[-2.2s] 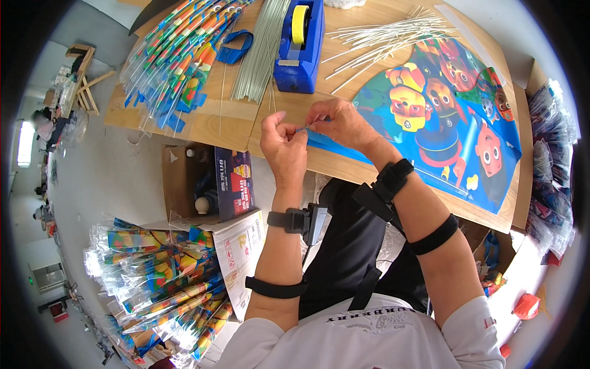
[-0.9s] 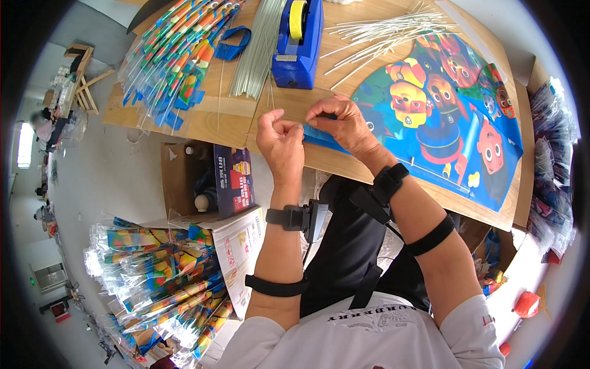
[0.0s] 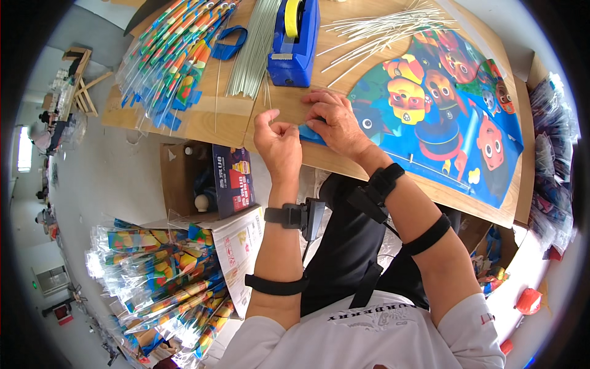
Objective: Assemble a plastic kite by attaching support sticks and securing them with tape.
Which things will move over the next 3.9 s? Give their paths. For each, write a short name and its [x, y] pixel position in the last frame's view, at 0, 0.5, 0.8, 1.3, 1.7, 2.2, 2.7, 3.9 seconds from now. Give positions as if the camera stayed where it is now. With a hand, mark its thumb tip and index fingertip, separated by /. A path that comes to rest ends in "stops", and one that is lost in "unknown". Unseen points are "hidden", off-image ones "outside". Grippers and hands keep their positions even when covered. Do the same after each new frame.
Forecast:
left hand: [295, 126]/[278, 111] [309, 127]/[290, 106] [303, 125]/[285, 107] [305, 127]/[282, 110] [304, 127]/[281, 111] [304, 128]/[283, 109] [302, 128]/[284, 112] [301, 144]/[288, 116]

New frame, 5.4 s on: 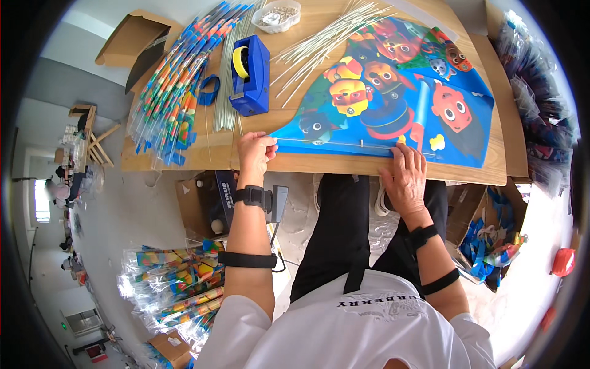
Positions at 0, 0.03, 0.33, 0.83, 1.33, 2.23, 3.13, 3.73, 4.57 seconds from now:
small piece of clear tape: hidden hidden hidden hidden hidden hidden [237, 95] [237, 112] [364, 142]
left hand: [272, 137]/[267, 134] [272, 137]/[267, 133] [272, 136]/[269, 137] [248, 139]/[243, 137] [234, 91]/[235, 93] [230, 99]/[228, 104] [233, 92]/[223, 84] [238, 110]/[230, 113] [364, 146]/[350, 129]

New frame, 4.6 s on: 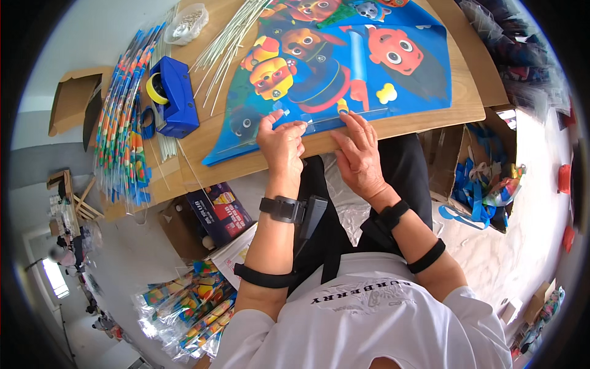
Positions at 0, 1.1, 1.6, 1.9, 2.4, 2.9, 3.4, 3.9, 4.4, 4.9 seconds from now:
thin white stick with connector: [302, 124] [302, 124] [302, 124] [302, 124] [302, 124] [302, 124] [302, 124] [297, 121] [296, 120] [298, 108]
small piece of clear tape: [302, 121] [290, 128] [291, 128] [291, 126] [290, 126] [289, 128] hidden hidden hidden hidden
left hand: [303, 124]/[284, 112] [292, 126]/[272, 105] [282, 132]/[286, 130] [284, 132]/[287, 130] [285, 132]/[287, 131] [280, 140]/[275, 127] [283, 148]/[264, 124] [219, 156]/[207, 145] [207, 134]/[198, 129] [184, 125]/[198, 125]
right hand: [345, 152]/[336, 133] [314, 160]/[314, 129] [315, 164]/[312, 130] [309, 164]/[302, 133] [308, 163]/[297, 136] [309, 163]/[298, 136] [318, 150]/[309, 128] [332, 118]/[330, 114] [340, 120]/[340, 103] [364, 110]/[363, 104]

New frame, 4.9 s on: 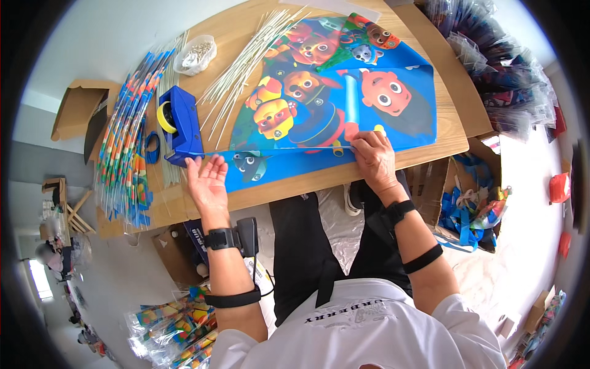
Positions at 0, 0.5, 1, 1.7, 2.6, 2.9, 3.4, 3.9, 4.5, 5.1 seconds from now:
blue cartoon-printed kite sheet: [324, 106] [328, 103] [335, 97] [330, 105] stops
thin white stick with connector: [297, 148] hidden hidden [348, 49] [353, 49] hidden hidden hidden hidden hidden
thin white stick with connector: hidden hidden hidden hidden hidden hidden hidden [241, 74] [287, 155] [297, 157]
left hand: [191, 157]/[203, 157] [269, 170]/[263, 161] [276, 172]/[270, 169] [274, 176]/[269, 170] [273, 174]/[270, 170] [275, 174]/[273, 169] [240, 121]/[239, 122] [230, 96]/[231, 98] [268, 159]/[268, 155] [278, 162]/[278, 162]
right hand: [356, 150]/[355, 144] [351, 149]/[351, 138] [341, 134]/[346, 131] [365, 90]/[371, 89] [373, 88]/[376, 82] [372, 91]/[375, 77] [323, 158]/[323, 133] [324, 159]/[325, 134] [340, 147]/[341, 129] [316, 152]/[318, 148]

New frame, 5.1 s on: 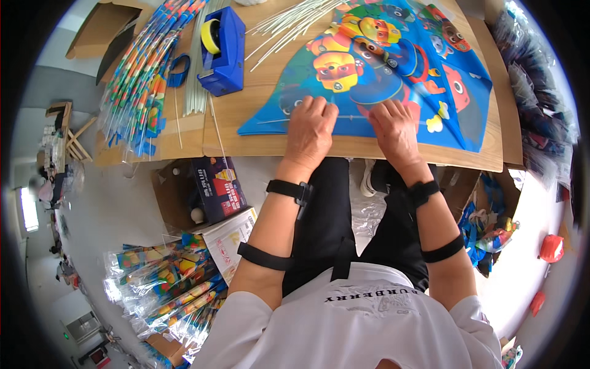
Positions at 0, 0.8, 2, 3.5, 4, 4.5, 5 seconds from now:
long thin white stick: [218, 131] [218, 131] [218, 131] [218, 131] [218, 131] [223, 145] [250, 177]
left hand: [328, 116]/[329, 115] [327, 123]/[329, 121] [327, 123]/[327, 122] [344, 124]/[345, 123] [231, 126]/[223, 129] [232, 158]/[232, 164] [216, 184]/[217, 188]
right hand: [372, 119]/[376, 115] [357, 125]/[361, 121] [362, 126]/[362, 120] [362, 127]/[364, 124] [363, 129]/[366, 119] [282, 172]/[284, 170] [266, 211]/[269, 218]

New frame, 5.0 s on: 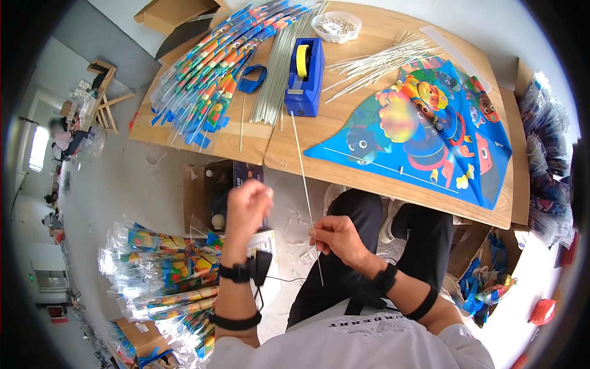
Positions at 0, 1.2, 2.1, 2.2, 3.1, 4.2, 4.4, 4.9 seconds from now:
blue cartoon-printed kite sheet: [435, 129] [435, 129] [435, 129] [435, 129] [413, 130] [413, 140] [414, 140] [438, 143]
thin white stick with connector: [401, 171] [401, 171] [401, 171] [401, 171] [401, 171] [413, 173] [414, 173] [424, 171]
long thin white stick: [307, 196] [305, 199] [302, 151] stops
left hand: [274, 193]/[274, 197] [302, 273]/[299, 274] [276, 286]/[274, 287] [277, 285]/[276, 286] [261, 275]/[256, 278] [244, 261]/[241, 262] [243, 260]/[240, 261] [255, 260]/[253, 262]
right hand: [311, 230]/[312, 237] [305, 211]/[306, 217] [329, 157]/[327, 157] [387, 162]/[385, 159] [503, 156]/[509, 158] [512, 152]/[512, 148] [515, 153]/[515, 148] [518, 145]/[526, 144]

